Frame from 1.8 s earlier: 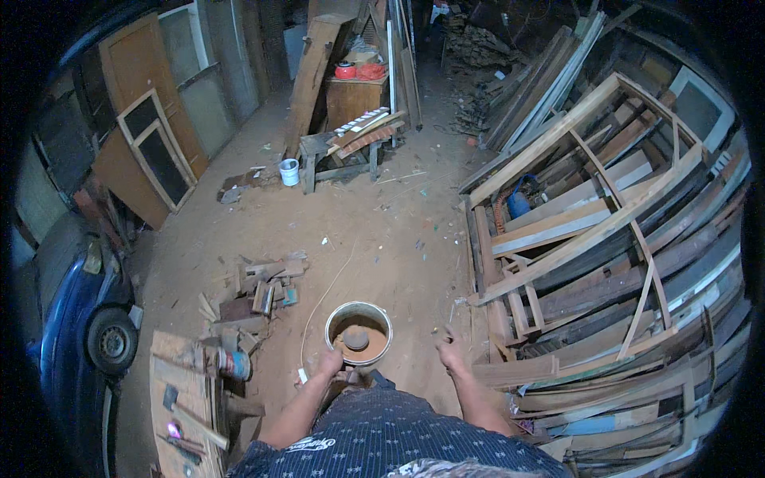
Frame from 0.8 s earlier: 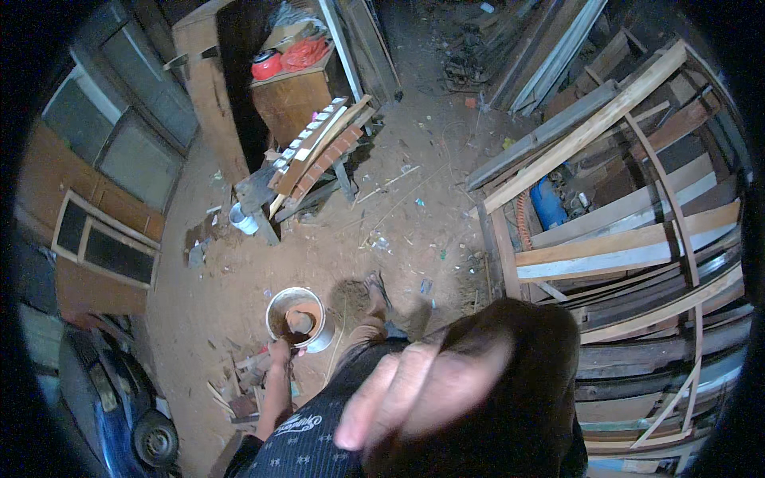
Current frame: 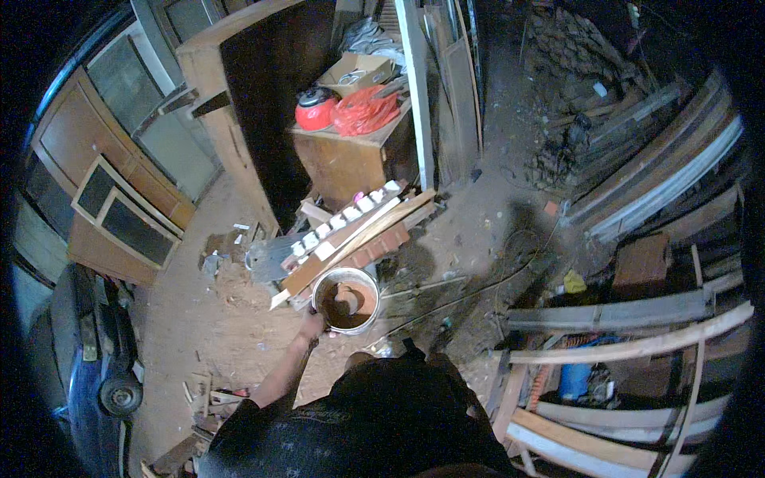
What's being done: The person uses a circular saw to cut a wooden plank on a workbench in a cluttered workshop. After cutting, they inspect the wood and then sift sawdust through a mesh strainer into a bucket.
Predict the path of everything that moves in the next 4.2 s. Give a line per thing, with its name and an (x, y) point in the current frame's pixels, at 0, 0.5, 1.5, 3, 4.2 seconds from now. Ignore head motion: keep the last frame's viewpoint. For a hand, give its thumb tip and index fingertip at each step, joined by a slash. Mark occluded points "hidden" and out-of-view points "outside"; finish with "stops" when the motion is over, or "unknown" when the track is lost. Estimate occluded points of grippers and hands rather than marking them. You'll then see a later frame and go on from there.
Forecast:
white plastic bucket: (347, 300) (404, 233) (398, 234) (485, 262) (513, 303)
left hand: (325, 310)/(331, 304) (387, 242)/(386, 240) (401, 241)/(401, 248) (500, 263)/(498, 268) (525, 306)/(526, 315)
right hand: (466, 378)/(470, 371) (513, 285)/(518, 278) (443, 118)/(443, 122) (425, 112)/(421, 115) (424, 196)/(430, 197)

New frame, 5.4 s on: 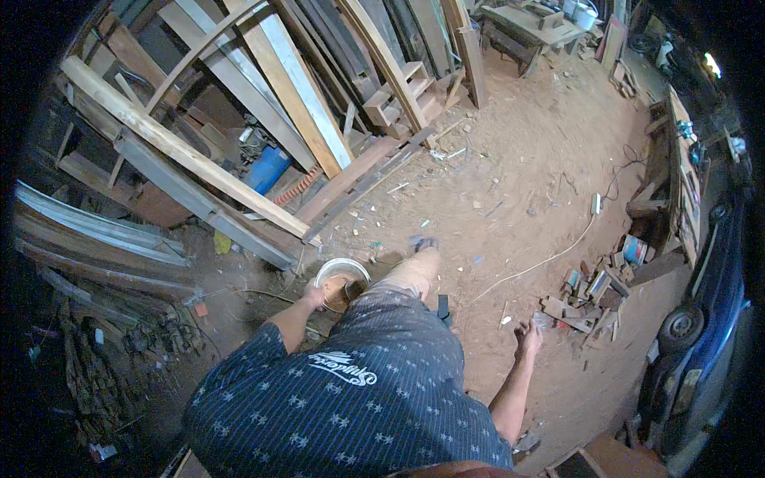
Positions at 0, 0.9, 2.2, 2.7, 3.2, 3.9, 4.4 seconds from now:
white plastic bucket: (342, 284) (476, 100) (603, 34) (638, 38) (647, 54) (653, 52) (670, 72)
left hand: (330, 287)/(329, 283) (442, 113)/(435, 107) (588, 40)/(582, 34) (631, 37)/(628, 37) outside outside (602, 10)/(598, 11)
right hand: (531, 320)/(527, 319) (554, 256)/(549, 257) (636, 79)/(633, 84) (636, 58)/(633, 58) (647, 64)/(645, 65) (649, 60)/(647, 61) (666, 80)/(664, 80)

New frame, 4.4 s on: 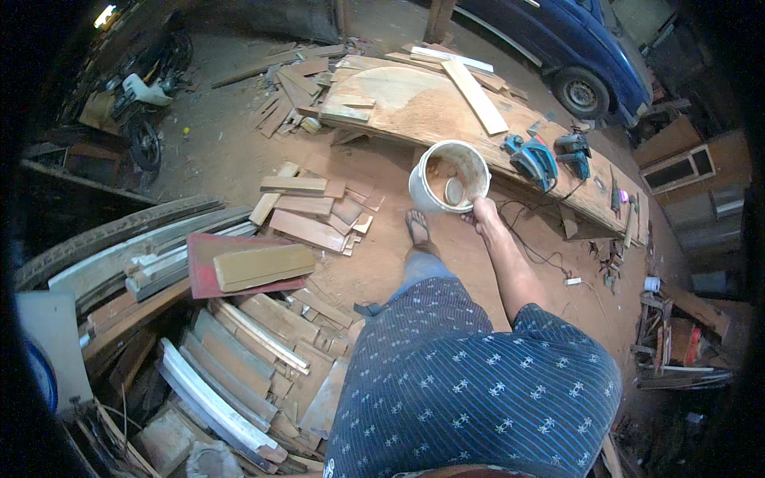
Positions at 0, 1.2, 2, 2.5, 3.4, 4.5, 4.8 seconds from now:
white plastic bucket: (451, 178) (502, 106) hidden hidden hidden hidden hidden
cloth-lined mesh strainer: (213, 461) (370, 125) (500, 129) (491, 134) (502, 133) (494, 135) (486, 131)
left hand: (302, 383)/(305, 382) (374, 122)/(362, 121) (346, 125)/(347, 131) (293, 168)/(291, 177) (487, 70)/(489, 65) (451, 126)/(453, 131) (374, 164)/(373, 170)
right hand: (472, 197)/(465, 200) (464, 124)/(456, 133) (517, 136)/(512, 143) (432, 127)/(440, 115) (493, 94)/(496, 98) (497, 136)/(491, 136) (504, 135)/(489, 141)

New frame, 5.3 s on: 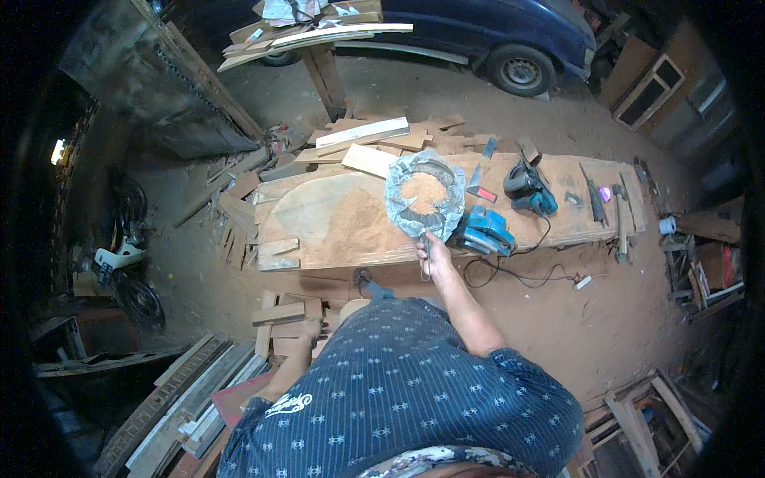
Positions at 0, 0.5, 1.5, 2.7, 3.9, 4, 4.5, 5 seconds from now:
cloth-lined mesh strainer: (426, 196) (425, 200) (427, 198) (430, 197) (352, 206) (322, 214) (242, 243) (255, 235)
left hand: (323, 317)/(327, 319) (321, 311)/(324, 313) (324, 314)/(326, 316) (327, 319)/(329, 320) (347, 245)/(360, 252) (328, 243)/(340, 247) (248, 267)/(245, 266) (258, 251)/(258, 247)
right hand: (429, 228)/(425, 233) (428, 234)/(423, 237) (436, 231)/(433, 233) (434, 233)/(432, 236) (362, 240)/(360, 246) (335, 242)/(334, 249) (331, 241)/(343, 220) (348, 227)/(351, 210)

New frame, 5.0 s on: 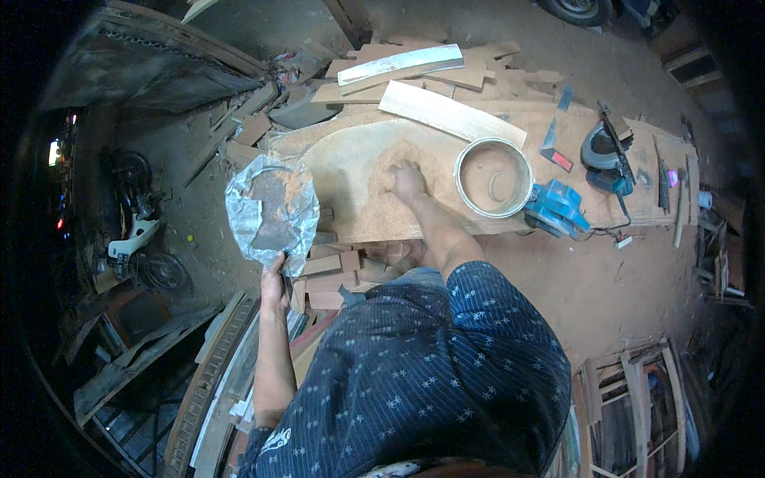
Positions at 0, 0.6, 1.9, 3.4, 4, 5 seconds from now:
cloth-lined mesh strainer: (273, 212) (430, 169) (499, 184) (491, 171) (493, 170) (257, 228)
left hand: (283, 251)/(282, 240) (421, 215)/(416, 193) (366, 289)/(367, 293) (370, 297)/(372, 298) (395, 272)/(395, 263) (262, 256)/(262, 254)
right hand: (388, 189)/(391, 166) (457, 169)/(460, 157) (507, 209)/(507, 198) (509, 193)/(508, 184) (503, 198)/(503, 186) (371, 184)/(378, 154)

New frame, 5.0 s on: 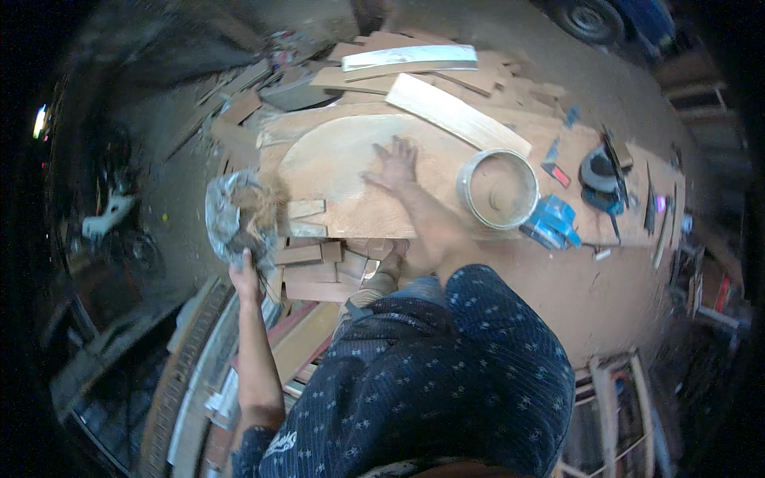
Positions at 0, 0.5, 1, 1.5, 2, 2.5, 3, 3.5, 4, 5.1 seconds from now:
cloth-lined mesh strainer: (241, 219) (283, 200) (450, 181) (515, 193) (515, 188) (505, 181) (506, 172) (504, 175) (504, 185) (324, 183)
left hand: (247, 250)/(246, 247) (282, 240)/(281, 229) (435, 214)/(440, 205) (497, 219)/(506, 216) (528, 364)/(533, 330) outside outside (393, 299)/(383, 280) (443, 280)/(432, 260) (319, 207)/(301, 206)
right hand: (367, 179)/(376, 148) (379, 191)/(380, 182) (481, 179)/(483, 173) (547, 219)/(557, 210) (522, 217)/(523, 207) (516, 209)/(518, 198) (514, 202)/(516, 193) (518, 208)/(519, 198) (511, 212)/(512, 201) (424, 197)/(435, 179)

